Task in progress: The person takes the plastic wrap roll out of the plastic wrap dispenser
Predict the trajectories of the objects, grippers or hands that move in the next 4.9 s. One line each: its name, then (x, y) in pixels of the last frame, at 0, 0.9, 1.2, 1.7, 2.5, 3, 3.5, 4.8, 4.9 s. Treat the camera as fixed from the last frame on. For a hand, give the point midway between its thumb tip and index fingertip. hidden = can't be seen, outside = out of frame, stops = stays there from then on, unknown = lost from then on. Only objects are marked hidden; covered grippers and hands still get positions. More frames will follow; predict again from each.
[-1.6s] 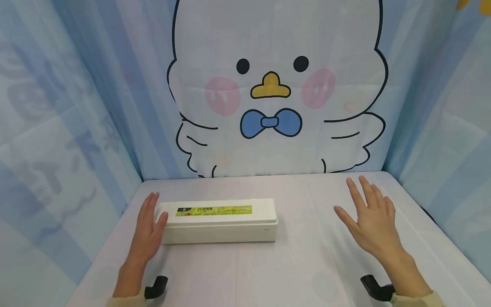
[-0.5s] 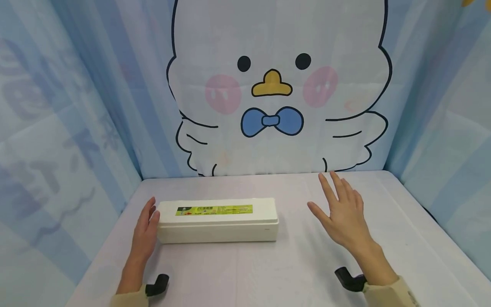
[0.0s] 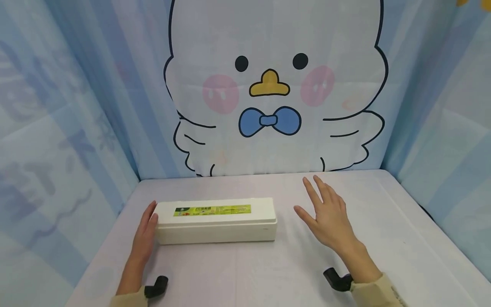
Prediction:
white dispenser lid with green label: (216, 211) (216, 211) (216, 211) (216, 211) (216, 211) (212, 211) (212, 211) (223, 193) (225, 192)

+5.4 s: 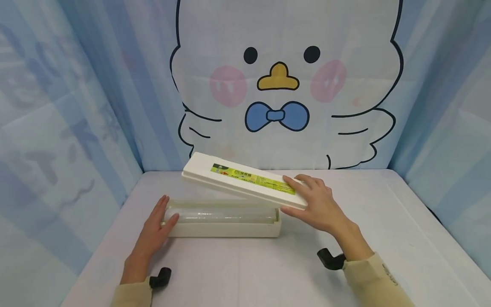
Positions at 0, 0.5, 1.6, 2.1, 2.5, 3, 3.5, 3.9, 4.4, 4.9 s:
white dispenser lid with green label: (249, 180) (280, 177) (324, 181) (338, 187) (349, 196) (359, 203) (365, 206) (368, 210) stops
right hand: (284, 193) (314, 192) (355, 199) (368, 206) (377, 214) (385, 219) (389, 223) (392, 226) stops

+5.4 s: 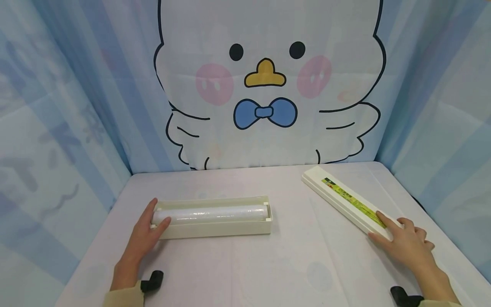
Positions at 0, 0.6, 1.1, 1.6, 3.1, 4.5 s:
right hand: (376, 221) (374, 224) (374, 221) (367, 214) (323, 195) (285, 195)

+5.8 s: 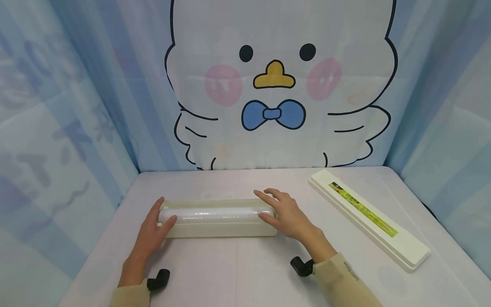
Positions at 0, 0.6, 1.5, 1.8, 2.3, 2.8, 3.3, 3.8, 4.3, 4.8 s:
right hand: (259, 203) (255, 205) (251, 209) (251, 212) (252, 213) (252, 213) (251, 209) (250, 208) (249, 209) (244, 213)

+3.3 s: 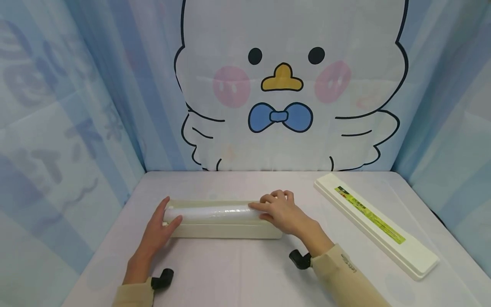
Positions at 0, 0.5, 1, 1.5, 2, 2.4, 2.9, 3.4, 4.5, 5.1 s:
plastic wrap roll: (222, 214) (221, 214) (221, 214) (221, 214) (220, 214) (220, 213) (220, 213) (225, 209) (242, 196) (255, 196)
right hand: (256, 211) (255, 210) (255, 211) (250, 215) (248, 216) (247, 215) (248, 214) (255, 213) (277, 206) (288, 207)

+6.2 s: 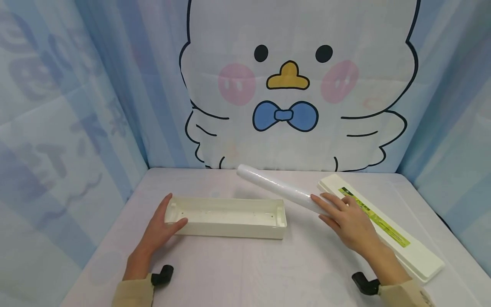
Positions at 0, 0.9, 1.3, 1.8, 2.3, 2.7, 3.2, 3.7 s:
plastic wrap roll: (288, 191) (307, 197) (314, 203) (322, 204) (326, 206) (324, 208) (321, 212) (319, 215)
right hand: (318, 208) (333, 213) (338, 217) (346, 220) (347, 222) (345, 228) (342, 235) (339, 238)

